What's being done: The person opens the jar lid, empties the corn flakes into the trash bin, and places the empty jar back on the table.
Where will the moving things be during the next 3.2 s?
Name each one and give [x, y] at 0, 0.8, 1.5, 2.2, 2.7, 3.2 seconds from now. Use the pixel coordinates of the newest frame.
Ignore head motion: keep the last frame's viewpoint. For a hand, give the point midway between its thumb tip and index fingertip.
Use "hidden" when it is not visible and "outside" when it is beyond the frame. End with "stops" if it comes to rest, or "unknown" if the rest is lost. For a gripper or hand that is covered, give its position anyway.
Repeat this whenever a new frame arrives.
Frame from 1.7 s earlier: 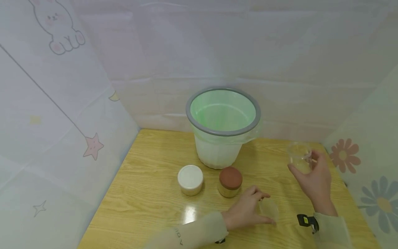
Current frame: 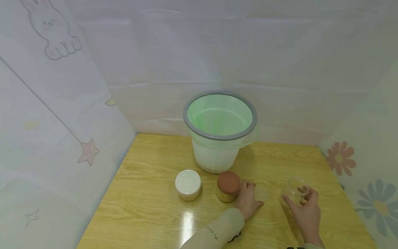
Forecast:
empty clear plastic jar: [295, 191] [294, 189] [288, 179] [284, 176] stops
clear plastic lid: [259, 192] [259, 184] [260, 181] [262, 178] stops
left hand: [265, 194] [268, 193] [285, 188] [262, 177] [239, 179] [235, 183]
right hand: [300, 193] [299, 188] [294, 176] [293, 177] [300, 173] [291, 172]

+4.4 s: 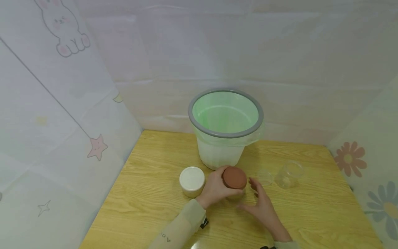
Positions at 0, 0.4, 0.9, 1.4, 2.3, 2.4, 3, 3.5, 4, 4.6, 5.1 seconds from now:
reddish-brown jar lid: [234, 178] [240, 180] [245, 184] [243, 189] [241, 192] [241, 192] [240, 190] [242, 183] [245, 181] [252, 180] [242, 183]
clear jar of corn flakes: [234, 190] [240, 192] [244, 196] [244, 202] [243, 205] [242, 205] [241, 203] [242, 198] [244, 194] [251, 194] [249, 195]
left hand: [243, 180] [249, 183] [254, 187] [252, 194] [251, 200] [252, 199] [252, 195] [254, 187] [253, 187] [250, 182] [252, 187]
right hand: [248, 191] [246, 189] [245, 192] [240, 198] [236, 201] [237, 201] [236, 197] [241, 187] [245, 185] [249, 186] [242, 187]

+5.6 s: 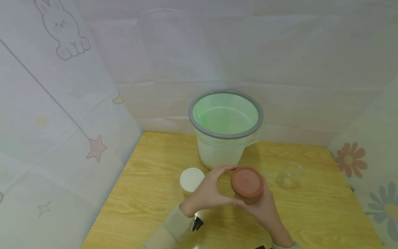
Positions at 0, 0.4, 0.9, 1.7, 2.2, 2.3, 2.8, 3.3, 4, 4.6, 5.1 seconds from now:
reddish-brown jar lid: [248, 183] [243, 183] [239, 185] [243, 183] [238, 185] [238, 185] [244, 183] [237, 185] [241, 184] [234, 189] [236, 187]
clear jar of corn flakes: [248, 196] [244, 197] [240, 199] [244, 196] [240, 198] [240, 198] [245, 197] [240, 198] [244, 197] [239, 198] [240, 199]
right hand: [246, 186] [243, 186] [239, 188] [243, 187] [238, 189] [239, 189] [244, 187] [237, 190] [242, 189] [235, 192] [238, 192]

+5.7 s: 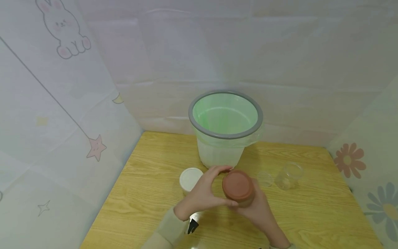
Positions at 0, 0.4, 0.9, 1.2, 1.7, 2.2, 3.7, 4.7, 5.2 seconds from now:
reddish-brown jar lid: [238, 185] [233, 188] [229, 184] [226, 181] [223, 177] [221, 176] [218, 182] stops
clear jar of corn flakes: [241, 198] [238, 199] [238, 198] [238, 197] [239, 195] [241, 192] [269, 159] [278, 121] [268, 115]
left hand: [240, 187] [243, 190] [242, 190] [239, 186] [235, 178] [232, 176] [228, 183] stops
right hand: [239, 191] [235, 193] [234, 194] [233, 195] [236, 195] [239, 195] [268, 160] [280, 120] [271, 115]

